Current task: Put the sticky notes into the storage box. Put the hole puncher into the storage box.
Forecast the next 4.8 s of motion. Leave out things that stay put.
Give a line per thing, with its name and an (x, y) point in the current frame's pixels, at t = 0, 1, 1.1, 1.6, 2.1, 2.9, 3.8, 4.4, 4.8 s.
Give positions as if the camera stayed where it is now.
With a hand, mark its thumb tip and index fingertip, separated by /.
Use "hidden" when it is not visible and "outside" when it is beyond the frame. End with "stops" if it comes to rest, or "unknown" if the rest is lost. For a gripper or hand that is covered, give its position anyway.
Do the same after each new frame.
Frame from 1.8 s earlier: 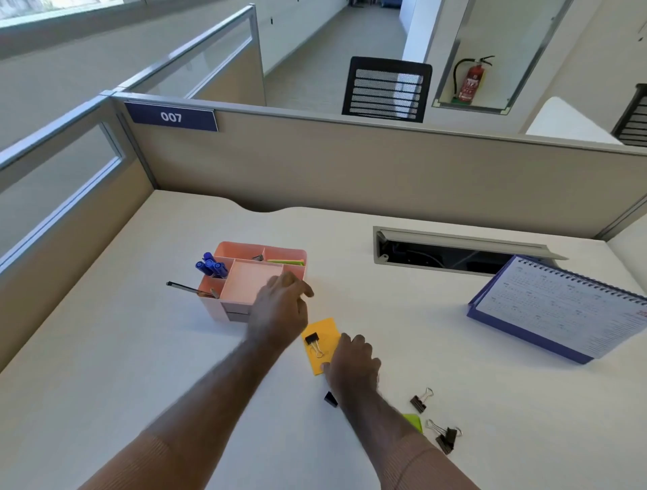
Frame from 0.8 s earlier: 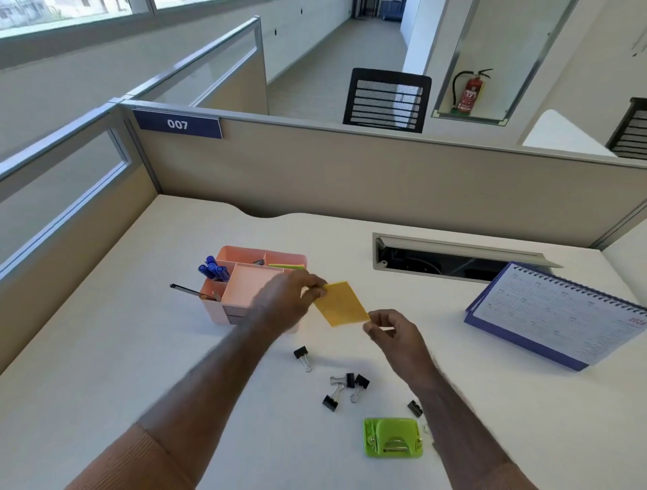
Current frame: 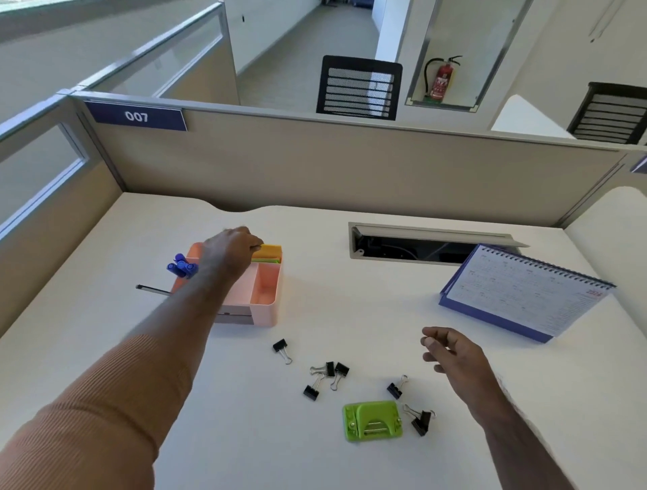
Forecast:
green hole puncher: (372, 420) (389, 448) (390, 447) (386, 426) (306, 319) (267, 281) (263, 291) stops
left hand: (256, 240)/(260, 237) (294, 301)/(308, 286) (304, 330)/(318, 315) (344, 402)/(337, 380) (283, 313)/(280, 303) (275, 282)/(249, 271) (236, 294)/(235, 289) (237, 320)/(236, 317) (225, 314)/(233, 316)
right hand: (428, 341)/(422, 334) (374, 422)/(369, 394) (376, 418)/(372, 396) (371, 406)/(366, 396) (400, 347)/(396, 336) (426, 360)/(419, 354) (343, 319)/(334, 308) (275, 311)/(271, 300) (272, 307)/(268, 299)

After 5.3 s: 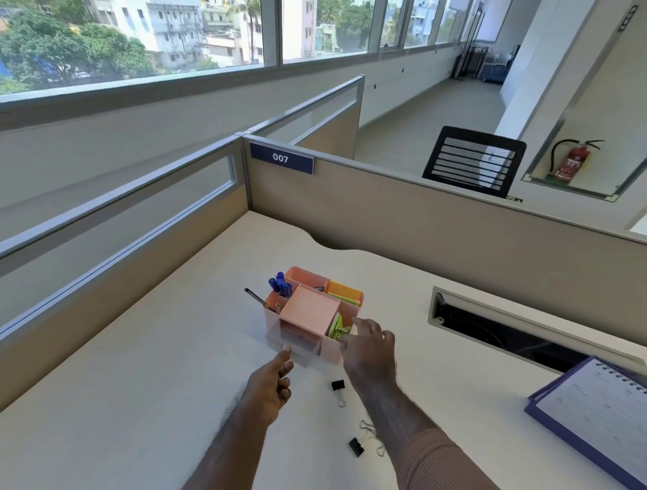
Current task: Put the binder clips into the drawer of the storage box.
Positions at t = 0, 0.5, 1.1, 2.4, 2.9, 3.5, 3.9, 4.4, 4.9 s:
clear plastic drawer: (292, 341) (304, 359) stops
black binder clip: hidden hidden outside outside (299, 346) stops
black binder clip: outside outside outside outside outside outside outside outside (329, 375)
left hand: (291, 348)/(292, 360) (288, 359)/(287, 377) (338, 435)/(335, 431) outside (291, 341)/(281, 339) (302, 351)/(299, 340) (321, 341)/(314, 342) (392, 486)/outside (310, 378)/(310, 384)
right hand: (345, 344)/(341, 339) (413, 371)/(401, 352) outside outside/(441, 485) outside outside outside outside/(430, 475) outside/(453, 471)

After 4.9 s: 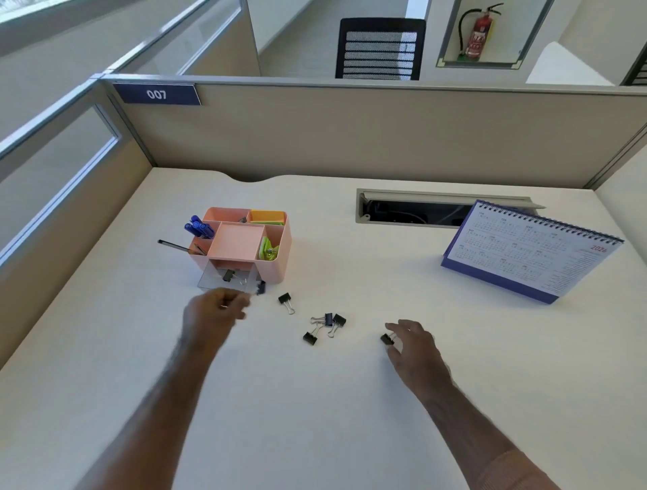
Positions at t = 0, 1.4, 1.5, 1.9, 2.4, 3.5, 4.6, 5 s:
black binder clip: (339, 321) (339, 321) (339, 321) (339, 321) (339, 321) (360, 341) (224, 271) (230, 270)
black binder clip: (387, 339) (357, 319) (345, 319) (335, 320) (221, 278) (228, 268) hidden hidden
black binder clip: (261, 288) (241, 269) stops
left hand: (245, 296)/(246, 301) (294, 297)/(297, 296) (324, 320)/(329, 323) (317, 324)/(322, 325) (220, 278)/(213, 280) (231, 276)/(229, 284) (221, 273)/(217, 274) (234, 282)/(224, 275)
right hand: (392, 346)/(386, 326) (359, 323)/(356, 313) (350, 324)/(346, 313) (343, 328)/(339, 309) (367, 335)/(364, 320) (369, 343)/(355, 332) (349, 336)/(344, 316) (335, 332)/(323, 318)

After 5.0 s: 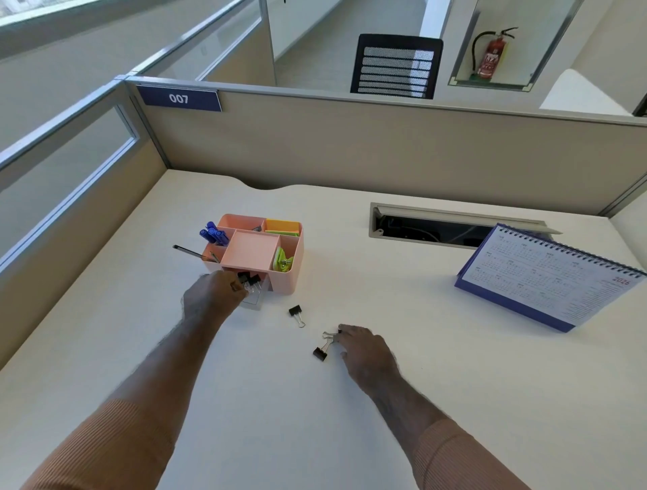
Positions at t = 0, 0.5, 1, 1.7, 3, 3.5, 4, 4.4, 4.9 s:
black binder clip: (295, 312) (295, 312) (295, 312) (295, 312) (295, 312) (295, 312) (293, 310) (306, 318) (321, 336)
black binder clip: (320, 354) (320, 354) (320, 354) hidden (324, 311) (293, 299) (243, 284) (244, 285) (251, 289)
black binder clip: (337, 335) (364, 330) (331, 337) (235, 283) (243, 286) (243, 286) hidden hidden hidden
left hand: (246, 292)/(236, 283) (240, 283)/(237, 285) (311, 323)/(318, 320) (238, 283)/(233, 281) (307, 323)/(315, 324) (276, 304)/(282, 307) (239, 291)/(232, 290) (245, 292)/(238, 287) (242, 286)/(237, 284)
right hand: (347, 349)/(335, 334) (365, 338)/(359, 326) (337, 332)/(326, 332) (329, 364)/(312, 344) (324, 316)/(319, 303) (315, 317)/(310, 303) (304, 333)/(290, 306) (319, 332)/(303, 315) (319, 345)/(315, 337)

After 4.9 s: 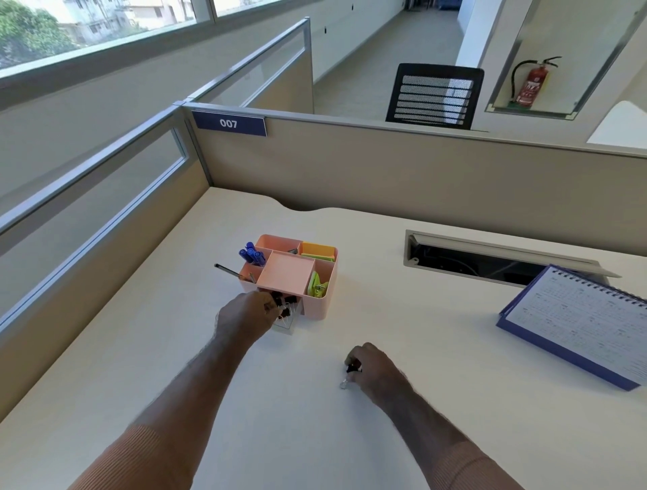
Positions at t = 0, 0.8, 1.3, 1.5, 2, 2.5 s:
clear plastic drawer: (284, 315) (284, 315) (284, 315) (284, 315) (268, 307) (272, 300)
black binder clip: (352, 368) (275, 303) hidden hidden hidden hidden
left hand: (276, 309)/(270, 306) (274, 303)/(269, 299) (284, 310)/(279, 301) (279, 308)/(277, 302) (262, 328)/(262, 319) (284, 295)/(283, 294)
right hand: (349, 377)/(346, 368) (334, 326)/(330, 320) (329, 317)/(322, 312) (323, 304)/(317, 298) (325, 297)/(320, 293) (317, 303)/(322, 286)

